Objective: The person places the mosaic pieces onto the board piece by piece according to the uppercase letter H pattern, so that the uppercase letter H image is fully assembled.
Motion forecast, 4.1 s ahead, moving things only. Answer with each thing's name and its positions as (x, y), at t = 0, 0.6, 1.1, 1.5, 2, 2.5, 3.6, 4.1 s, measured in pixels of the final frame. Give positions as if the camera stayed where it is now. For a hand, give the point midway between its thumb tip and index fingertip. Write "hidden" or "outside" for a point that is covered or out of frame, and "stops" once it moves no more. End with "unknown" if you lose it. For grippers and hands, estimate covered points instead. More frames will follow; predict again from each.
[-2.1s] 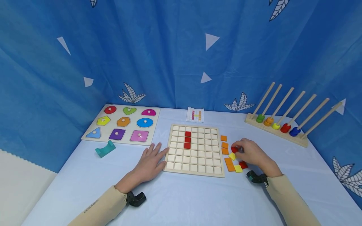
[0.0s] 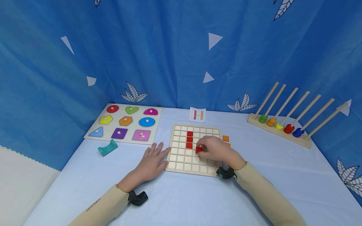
red square mosaic tile: (199, 149) (191, 150) (190, 150) stops
right hand: (198, 152) (190, 153) (189, 152) (188, 153) (188, 153) (188, 153) (232, 153) (242, 161)

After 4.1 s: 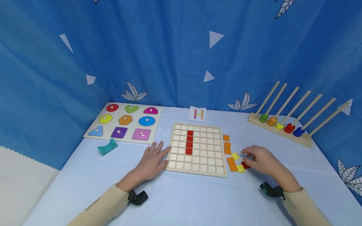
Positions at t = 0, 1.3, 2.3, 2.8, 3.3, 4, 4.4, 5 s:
red square mosaic tile: (245, 165) (245, 164) (245, 163) (246, 163) (245, 163) (245, 161) (237, 156) (217, 152)
right hand: (242, 160) (245, 168) (244, 167) (244, 167) (245, 166) (243, 165) (236, 160) (215, 155)

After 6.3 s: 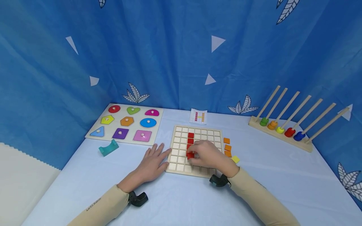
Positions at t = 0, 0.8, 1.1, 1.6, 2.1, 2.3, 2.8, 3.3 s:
right hand: (188, 159) (187, 163) (187, 162) (187, 162) (186, 162) (186, 162) (193, 159) (213, 156)

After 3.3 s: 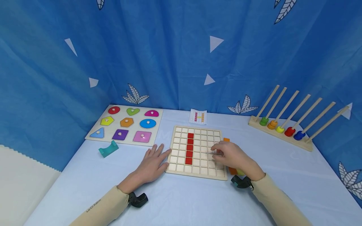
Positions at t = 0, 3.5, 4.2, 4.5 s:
yellow square mosaic tile: hidden (236, 159) (230, 154) (219, 151)
right hand: (212, 156) (236, 162) (230, 157) (220, 154)

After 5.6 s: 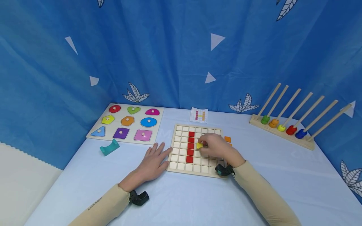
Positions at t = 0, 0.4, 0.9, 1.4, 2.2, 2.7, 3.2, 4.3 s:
right hand: (200, 148) (199, 148) (198, 148) (198, 148) (204, 148) (223, 151) (236, 158) (242, 165)

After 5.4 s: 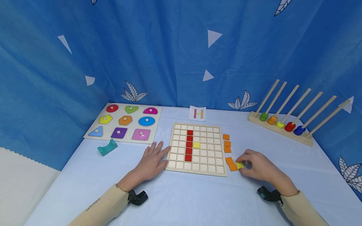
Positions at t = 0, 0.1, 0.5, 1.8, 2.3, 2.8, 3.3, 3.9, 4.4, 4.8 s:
yellow square mosaic tile: (240, 165) (240, 165) (240, 165) (239, 162) (236, 156) (218, 146) (207, 144) (205, 143) stops
right hand: (238, 169) (238, 169) (238, 169) (238, 165) (235, 160) (218, 149) (206, 146) (203, 147) stops

